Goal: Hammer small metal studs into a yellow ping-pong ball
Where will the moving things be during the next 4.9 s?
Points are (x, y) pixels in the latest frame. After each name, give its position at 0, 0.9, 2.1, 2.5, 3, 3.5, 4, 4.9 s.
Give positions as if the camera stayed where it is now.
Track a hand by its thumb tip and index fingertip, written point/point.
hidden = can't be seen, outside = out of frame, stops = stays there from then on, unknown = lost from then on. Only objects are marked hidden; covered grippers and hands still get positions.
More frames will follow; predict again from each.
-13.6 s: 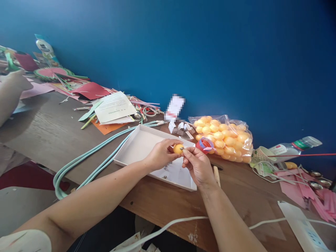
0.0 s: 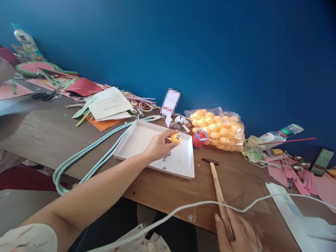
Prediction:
small wooden-handled hammer: (217, 185) (216, 162) stops
right hand: (218, 215)/(223, 202) (175, 151)/(172, 151) (181, 140)/(180, 141) (184, 139)/(184, 142) (183, 141)/(182, 139) (182, 142)/(182, 141) (184, 141)/(184, 140) (184, 141)/(185, 141)

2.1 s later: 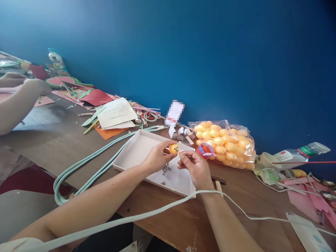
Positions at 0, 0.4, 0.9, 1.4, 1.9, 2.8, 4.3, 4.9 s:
yellow ping-pong ball: (174, 149) (176, 150) (176, 152) (176, 152) (179, 152) stops
left hand: (176, 155)/(177, 144) (178, 157)/(179, 145) (180, 158)/(180, 146) (180, 158)/(180, 146) (181, 159)/(182, 145) stops

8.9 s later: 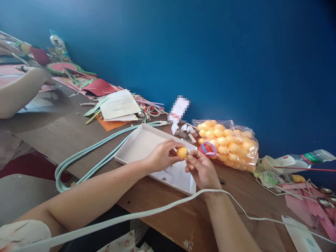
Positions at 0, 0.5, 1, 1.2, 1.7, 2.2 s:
right hand: (189, 156)/(191, 155) (187, 156)/(190, 155) (190, 153)/(191, 155) (195, 151)/(191, 156) (189, 152)/(189, 154) (188, 153)/(186, 151)

